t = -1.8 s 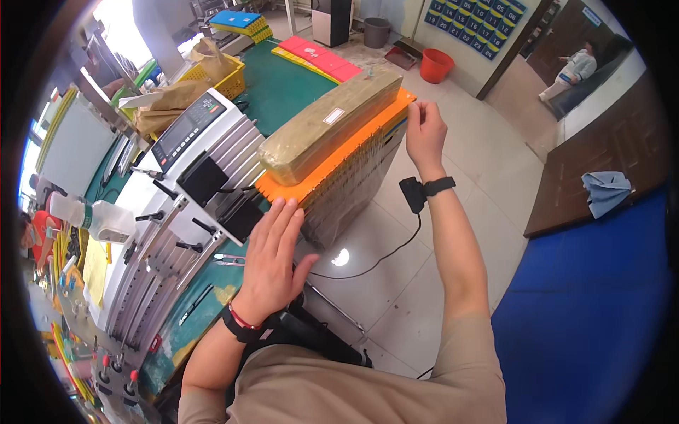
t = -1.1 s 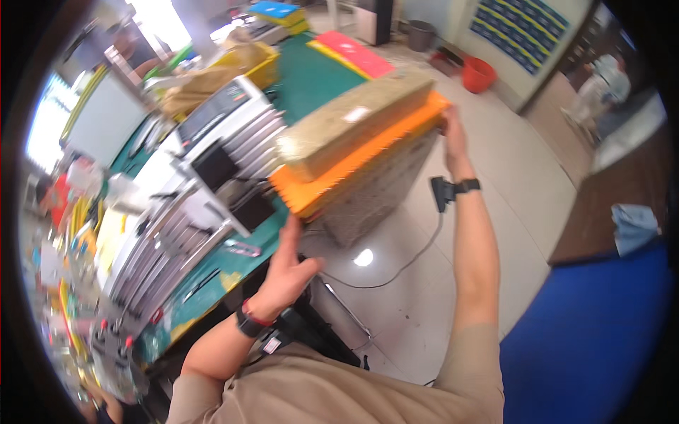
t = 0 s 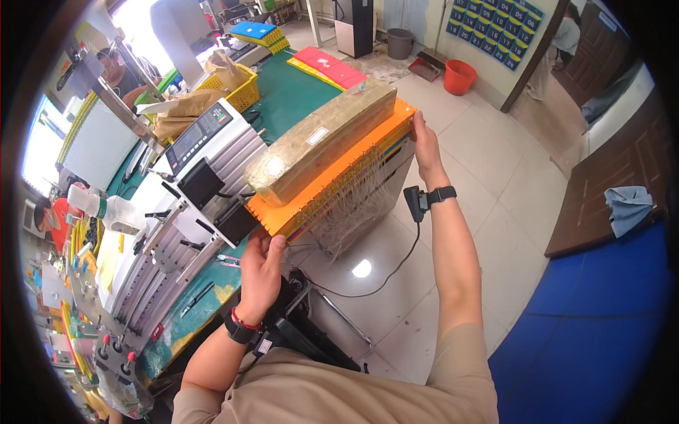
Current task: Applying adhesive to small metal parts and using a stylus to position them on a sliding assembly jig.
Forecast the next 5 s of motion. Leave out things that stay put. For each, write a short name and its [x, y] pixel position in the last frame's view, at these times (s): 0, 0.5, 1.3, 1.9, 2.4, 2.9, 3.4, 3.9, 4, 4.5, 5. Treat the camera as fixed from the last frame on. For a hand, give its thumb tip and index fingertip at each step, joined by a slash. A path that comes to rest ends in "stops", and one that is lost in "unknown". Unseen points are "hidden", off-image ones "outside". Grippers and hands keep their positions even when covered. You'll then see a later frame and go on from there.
left hand: [278, 235]/[276, 228] [271, 233]/[272, 226] [274, 249]/[266, 229] [286, 257]/[271, 230] [302, 274]/[284, 238] [304, 315]/[300, 279] [233, 346]/[225, 337] [199, 317]/[207, 317] [198, 311]/[204, 306] [175, 283]/[181, 248] [116, 363]/[126, 369]
right hand: [420, 112]/[400, 116] [416, 115]/[399, 119] [395, 141]/[402, 136] [376, 155]/[380, 153] [382, 149]/[384, 147] [399, 290]/[404, 287] [242, 343]/[244, 338] [206, 320]/[206, 320] [205, 312]/[207, 311] [200, 215]/[207, 223] [186, 242]/[189, 249]

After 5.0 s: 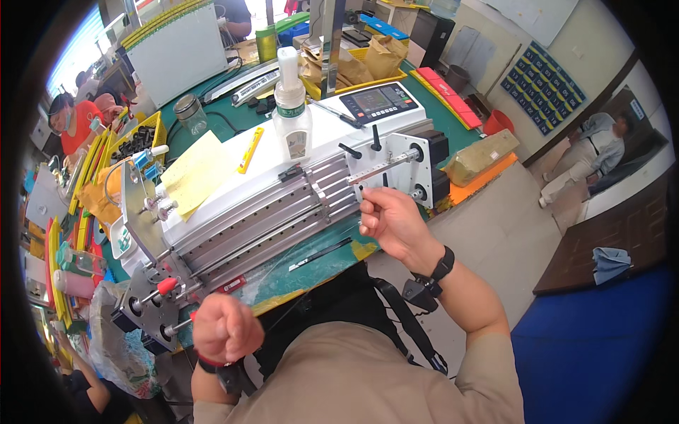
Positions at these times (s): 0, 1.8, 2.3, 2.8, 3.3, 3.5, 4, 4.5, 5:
left hand: [218, 326]/[232, 335] [184, 277]/[171, 268] [198, 273]/[182, 268] [176, 295]/[173, 298] [300, 313]/[287, 315] [302, 304]/[289, 312] [302, 305]/[290, 316] [301, 305]/[290, 316] [250, 358]/[238, 359]
right hand: [367, 189]/[365, 196] [194, 264]/[190, 258] [210, 260]/[205, 254] [257, 330]/[258, 326] [305, 299]/[311, 294] [305, 297]/[316, 295] [302, 298]/[318, 297] [303, 299]/[315, 298] [338, 185]/[338, 160]

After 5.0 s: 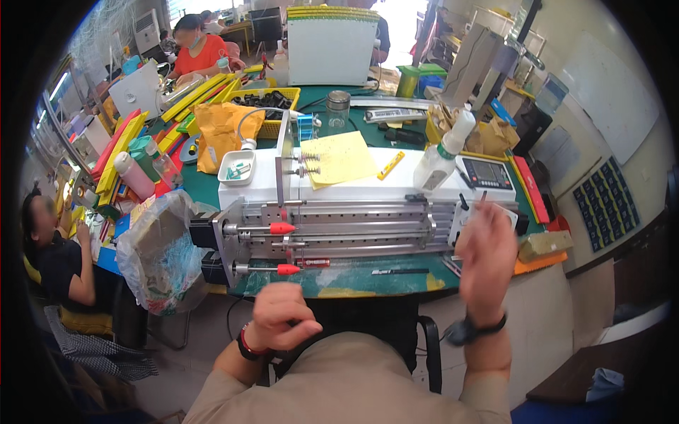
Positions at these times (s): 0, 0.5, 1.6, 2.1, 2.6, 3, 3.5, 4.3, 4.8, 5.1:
small white glue bottle: [459, 129] [506, 118] [333, 189] [335, 234] [324, 242] [331, 245] [448, 200] [462, 132] stops
black-handled scalpel: [402, 271] [402, 271] [402, 271] [402, 271] [402, 271] [402, 271] [400, 272] [398, 273] [399, 317] [381, 296]
left hand: [322, 324]/[308, 321] [282, 254]/[268, 242] [298, 267]/[292, 265] [296, 285]/[291, 272] [301, 299]/[297, 296] [307, 304]/[302, 300] [308, 289]/[306, 289] [317, 280]/[314, 270] [298, 278]/[311, 265] [296, 274]/[306, 262]
right hand: [473, 217]/[474, 202] [490, 104]/[491, 109] [319, 183]/[323, 177] [320, 234]/[326, 223] [303, 245]/[313, 233] [309, 249]/[321, 236] [457, 195]/[456, 181] [402, 273]/[405, 267] [392, 318]/[381, 311] [360, 295]/[355, 281]

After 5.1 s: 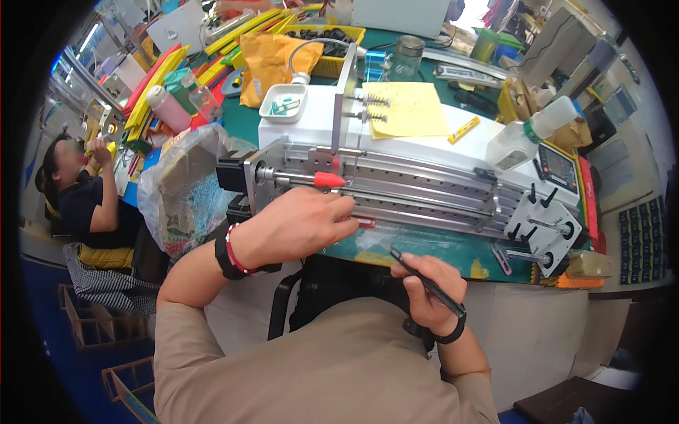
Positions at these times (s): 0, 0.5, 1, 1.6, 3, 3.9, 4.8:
black-handled scalpel: [428, 283] [392, 272] [371, 269] [390, 265] [374, 277] [432, 248] [394, 224]
left hand: [336, 235]/[350, 223] [338, 238]/[345, 232] [340, 234]/[350, 225] [343, 226]/[349, 220] [330, 233]/[349, 230] [333, 216]/[348, 209] [342, 185]/[343, 179]
right hand: [403, 275]/[401, 258] [366, 266]/[372, 249] [352, 257]/[356, 242] [367, 253]/[372, 242] [353, 263]/[358, 250] [409, 251]/[409, 224] [366, 213]/[371, 192]

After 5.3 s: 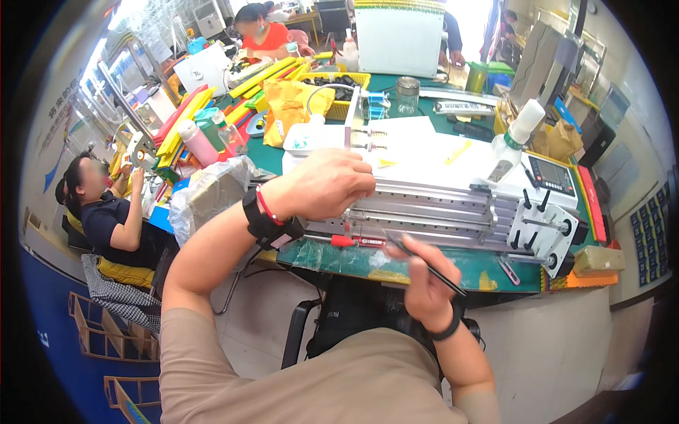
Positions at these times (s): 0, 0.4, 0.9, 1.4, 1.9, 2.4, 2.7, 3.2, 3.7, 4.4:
black-handled scalpel: [426, 266] [457, 260] stops
left hand: [356, 201]/[360, 195] [351, 228]/[361, 213] [208, 205]/[215, 185] [304, 274]/[310, 274] [315, 274]/[323, 275] [325, 286]/[332, 282] [335, 304]/[334, 299] [366, 319]/[366, 317] [350, 318]/[350, 316] [383, 326]/[409, 316]
right hand: [409, 256]/[404, 239] [490, 276]/[480, 270] [538, 255]/[533, 276] [544, 260]/[540, 270] [550, 260]/[546, 265] [517, 279]/[510, 290] [516, 264]/[506, 263] [418, 307]/[423, 304] [375, 297]/[379, 282] [393, 323]/[386, 321]

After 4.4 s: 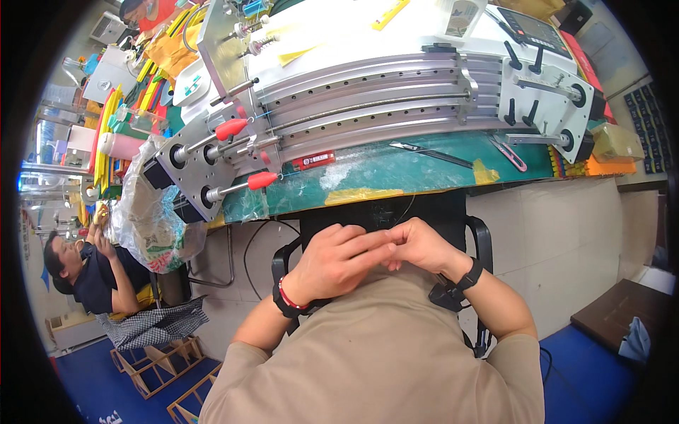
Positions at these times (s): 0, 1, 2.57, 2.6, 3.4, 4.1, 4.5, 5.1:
thin line with small metal hook: [395, 244] [365, 258] [345, 222] [345, 221] [369, 226] [356, 238] [357, 240] [381, 243]
left hand: [366, 262]/[391, 245] [354, 264]/[358, 261] [340, 227]/[341, 220] [339, 225]/[341, 219] [363, 235]/[362, 225] [347, 236]/[349, 233] [350, 243]/[353, 239] [369, 247]/[374, 242]
right hand: [379, 251]/[371, 249] [504, 179]/[504, 182] [361, 236]/[364, 231] [361, 236]/[365, 231] [373, 232]/[374, 233] [360, 243]/[358, 243] [359, 244]/[358, 244] [380, 249]/[381, 248]

